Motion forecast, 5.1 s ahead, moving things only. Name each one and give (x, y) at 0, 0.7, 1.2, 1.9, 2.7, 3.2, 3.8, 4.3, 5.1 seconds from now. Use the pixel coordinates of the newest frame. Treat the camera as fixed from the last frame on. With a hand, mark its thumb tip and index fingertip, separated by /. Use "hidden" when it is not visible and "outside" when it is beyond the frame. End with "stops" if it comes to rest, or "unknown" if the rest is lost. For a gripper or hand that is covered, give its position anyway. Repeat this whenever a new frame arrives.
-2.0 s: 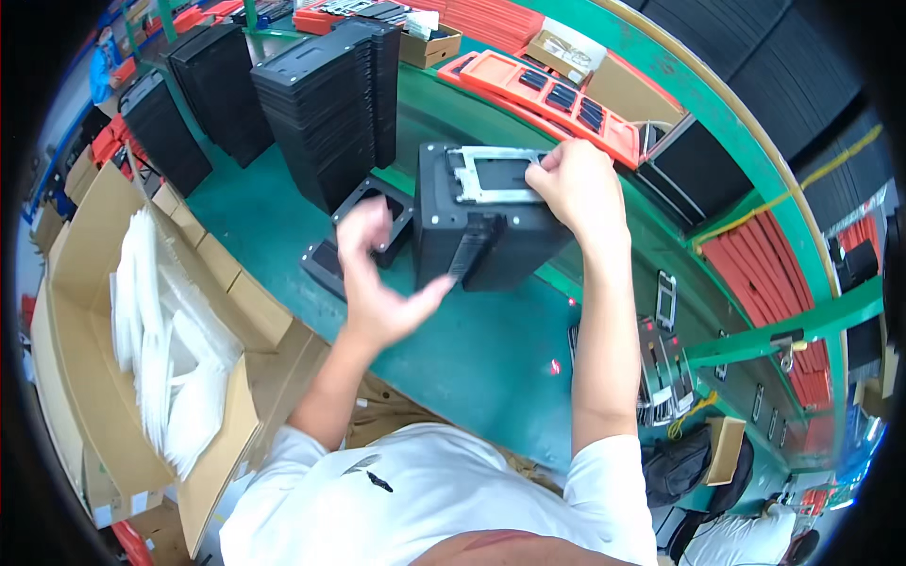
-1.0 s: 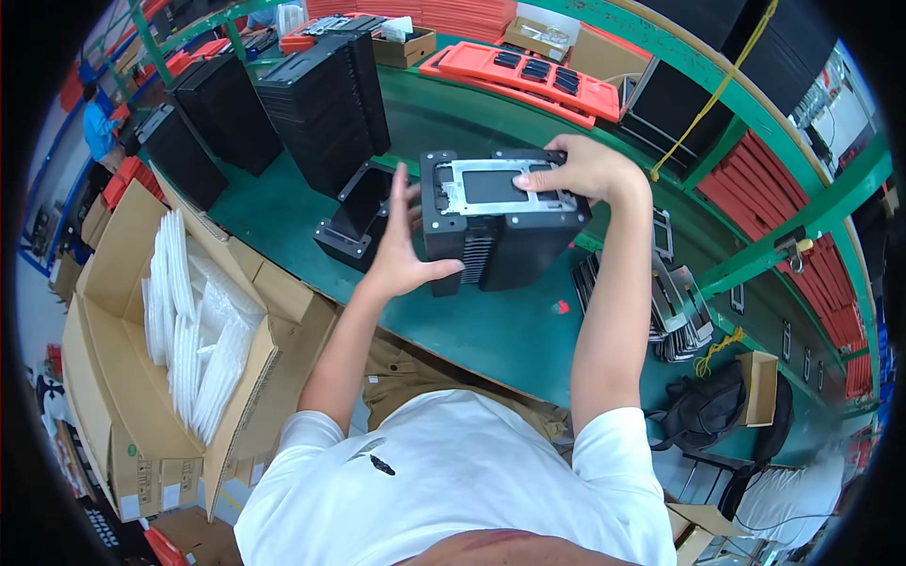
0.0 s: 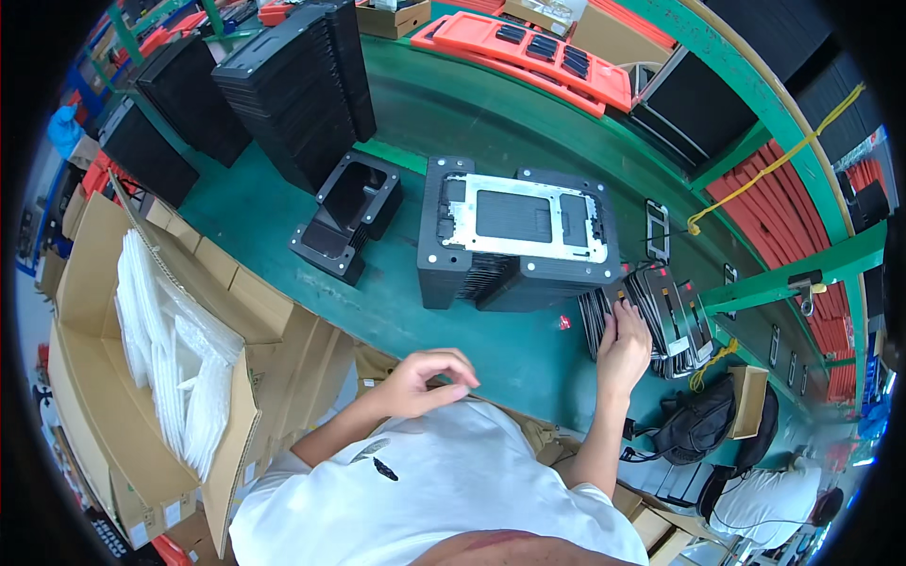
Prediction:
phone screen panel: (612, 314) (587, 390) (566, 403) (594, 385) (484, 354) (486, 194) (560, 201) (540, 216) (518, 215)
left hand: (460, 391)/(472, 380) (553, 430)/(586, 363) (544, 416)/(577, 381) (565, 416)/(580, 367) (440, 355)/(494, 350) (387, 324)/(459, 190) (529, 236)/(547, 146) (517, 251)/(547, 151) (445, 239)/(464, 164)
right hand: (614, 315)/(624, 302) (575, 401)/(588, 380) (589, 423)/(595, 410) (616, 438)/(615, 432) (586, 319)/(593, 313) (579, 365)/(555, 334) (660, 198)/(632, 178) (600, 223)/(599, 177) (585, 225)/(594, 177)

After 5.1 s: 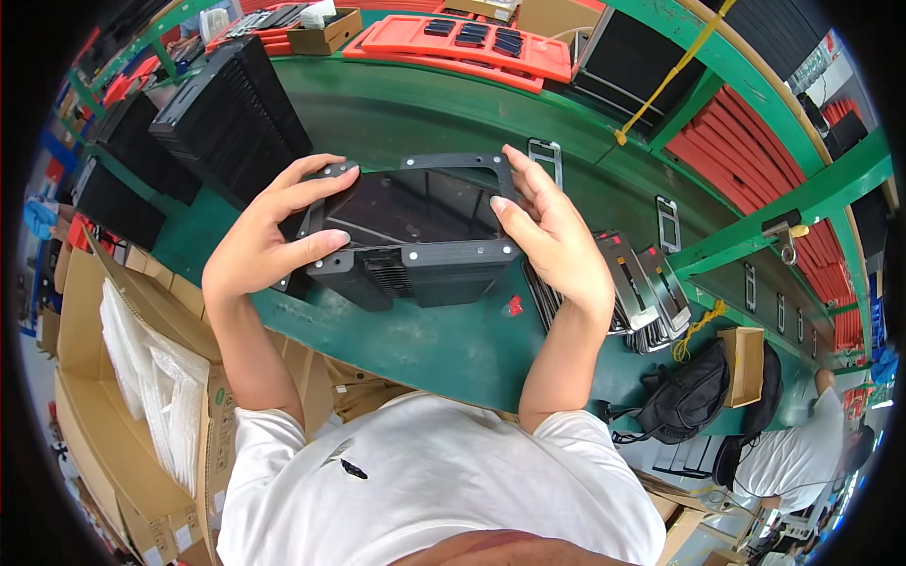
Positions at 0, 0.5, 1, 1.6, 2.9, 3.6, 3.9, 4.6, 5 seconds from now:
silver metal phone frame: (546, 160) (546, 160) (546, 160) hidden (487, 82) (407, 213) (417, 214) stops
phone screen panel: (413, 205) (415, 205) (405, 208) (398, 177) hidden hidden (282, 224) stops
black fixture tray: (413, 212) (413, 212) (402, 215) (395, 184) (280, 229) stops
thin metal tool on yellow cord: (620, 139) (623, 161) (383, 260) (440, 245) (618, 188) stops
left hand: (342, 242)/(352, 167) (341, 241)/(361, 180) (340, 241)/(358, 167) (337, 223)/(336, 162) (311, 272)/(257, 212) (414, 289)/(369, 212) (254, 450)/(341, 363) (553, 534)/(658, 563) (554, 496)/outside
right hand: (493, 202)/(506, 151) (610, 165)/(615, 154) (376, 321)/(404, 321) (508, 299)/(483, 302) (514, 88)/(529, 98) (441, 211)/(461, 220) (629, 260)/(604, 245) (628, 305)/(621, 292) (584, 296)/(596, 275)

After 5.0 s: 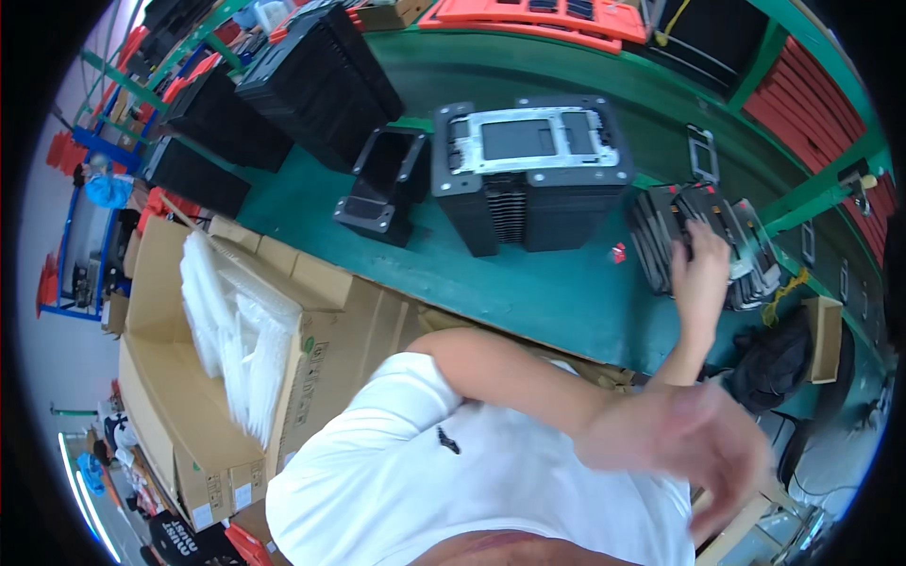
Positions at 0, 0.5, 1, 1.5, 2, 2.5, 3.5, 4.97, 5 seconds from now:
phone screen panel: hidden (667, 225) (670, 328) (584, 311) (506, 265) (502, 111) (532, 141) (523, 148) (523, 148)
left hand: (706, 384)/(712, 520) (523, 305)/(546, 325) (613, 323)/(622, 260) (578, 348)/(582, 270) (457, 272)/(527, 253) (488, 160)/(474, 77) (517, 174)/(516, 79) (459, 154)/(486, 129) (457, 156)/(482, 128)
right hand: (681, 247)/(691, 226) (665, 252)/(673, 237) (670, 309)/(678, 297) (604, 295)/(602, 288) (609, 248)/(610, 233) (627, 141)/(603, 123) (592, 142)/(603, 108) (755, 134)/(757, 116) (748, 128)/(752, 114)

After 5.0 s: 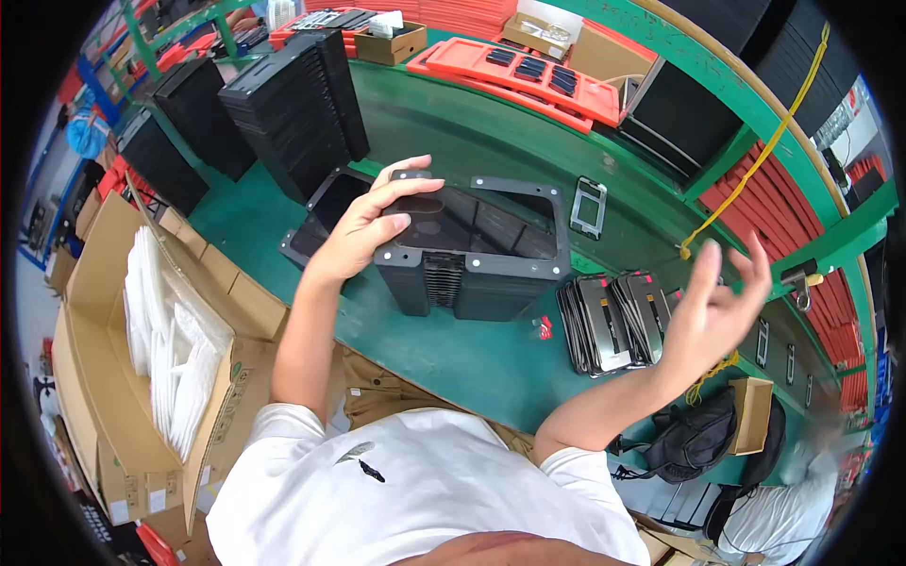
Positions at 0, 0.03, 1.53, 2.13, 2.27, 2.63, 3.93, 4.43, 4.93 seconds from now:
silver metal phone frame: (587, 207) (587, 207) (587, 207) (563, 151) (560, 145) (456, 211) (498, 241) stops
phone screen panel: (470, 222) (470, 222) (329, 213) (336, 220) (336, 214) hidden (329, 211) stops
phone screen panel: hidden hidden hidden hidden hidden hidden (535, 367) (455, 348) (453, 320)
black fixture tray: (471, 226) (471, 226) (326, 218) (332, 222) (333, 217) (325, 214) stops
thin metal tool on yellow cord: (684, 252) (684, 252) (615, 235) (701, 188) stops
left hand: (409, 219)/(439, 197) (407, 219)/(436, 196) (335, 259)/(298, 222) (343, 261)/(291, 221) (342, 255)/(290, 215) (383, 271)/(338, 199) (523, 416)/(546, 351) (453, 381)/(474, 347) (383, 334)/(464, 332)
right hand: (698, 238)/(705, 219) (693, 230)/(701, 216) (639, 182)/(617, 179) (577, 184)/(586, 178) (577, 141)/(592, 147) (511, 196)/(533, 204) (537, 400)/(547, 375) (538, 329)/(539, 330) (488, 376)/(478, 316)

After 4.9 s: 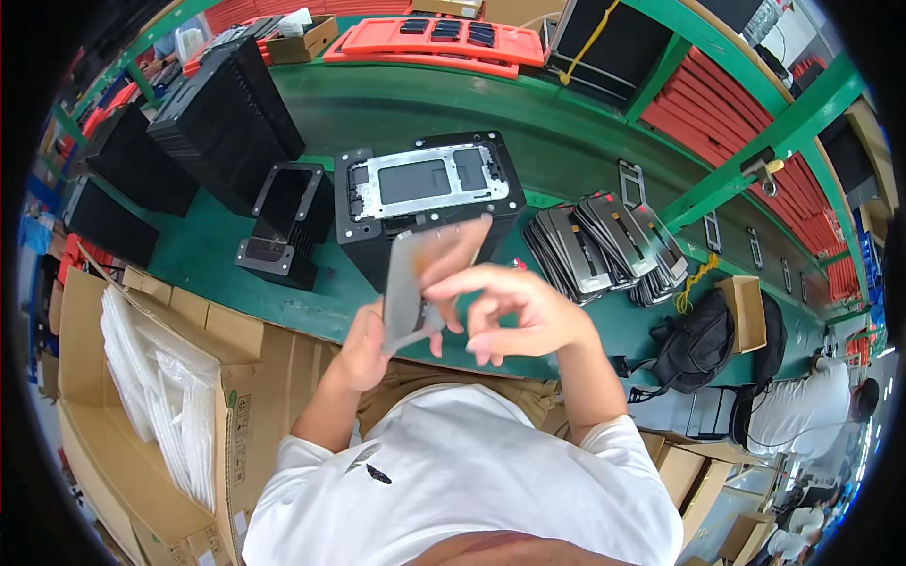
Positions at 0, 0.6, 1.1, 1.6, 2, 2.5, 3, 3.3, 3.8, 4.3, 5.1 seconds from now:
phone screen panel: (429, 280) (418, 169) (446, 167) (429, 181) (410, 185) (417, 186) (422, 185) (422, 185) (422, 185) (423, 183) (278, 218)
black fixture tray: (428, 185) (428, 185) (428, 185) (428, 185) (428, 185) (428, 185) (428, 185) (428, 185) (428, 185) (422, 188) (276, 223)
thin metal tool on yellow cord: (563, 79) (563, 79) (563, 79) (563, 79) (563, 79) (563, 79) (614, 132) (577, 201) (414, 264) (403, 254) (570, 136)
left hand: (363, 313)/(443, 291) (403, 201)/(391, 125) (439, 202)/(436, 117) (416, 217)/(412, 124) (393, 206)/(385, 125) (361, 213)/(363, 167) (345, 219)/(368, 173) (362, 227)/(374, 174) (380, 257)/(380, 180) (381, 250)/(380, 168) (287, 259)/(254, 230)
right hand: (479, 326)/(452, 268) (562, 140)/(539, 132) (497, 156)/(494, 135) (477, 169)/(490, 130) (478, 167)/(484, 135) (483, 167)/(482, 129) (595, 133)/(596, 127) (571, 187)/(550, 217) (445, 313)/(454, 320) (410, 287)/(416, 288) (595, 116)/(590, 100)

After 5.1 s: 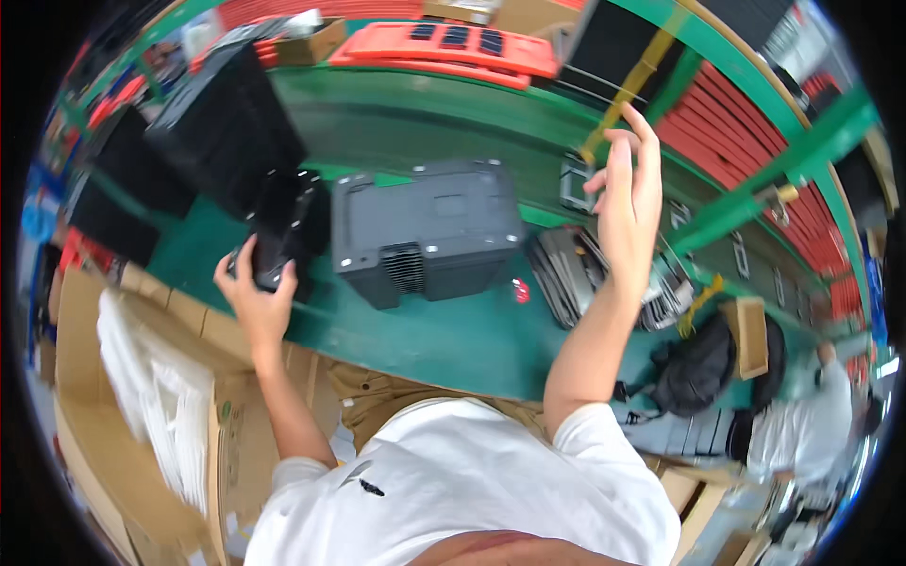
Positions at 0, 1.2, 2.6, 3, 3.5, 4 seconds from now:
silver metal phone frame: (576, 181) (495, 142) (431, 209) stops
phone screen panel: hidden hidden (574, 262) (502, 346) (488, 364) (413, 308)
left hand: (287, 267)/(255, 236) (293, 265)/(238, 229) (394, 392)/(409, 369) (507, 402)/(507, 317) (476, 400)/(476, 345) (361, 326)/(432, 286)
right hand: (614, 142)/(610, 123) (513, 147)/(527, 147) (573, 289)/(579, 273) (538, 375)/(544, 353) (517, 358)/(510, 345) (499, 317)/(494, 281)

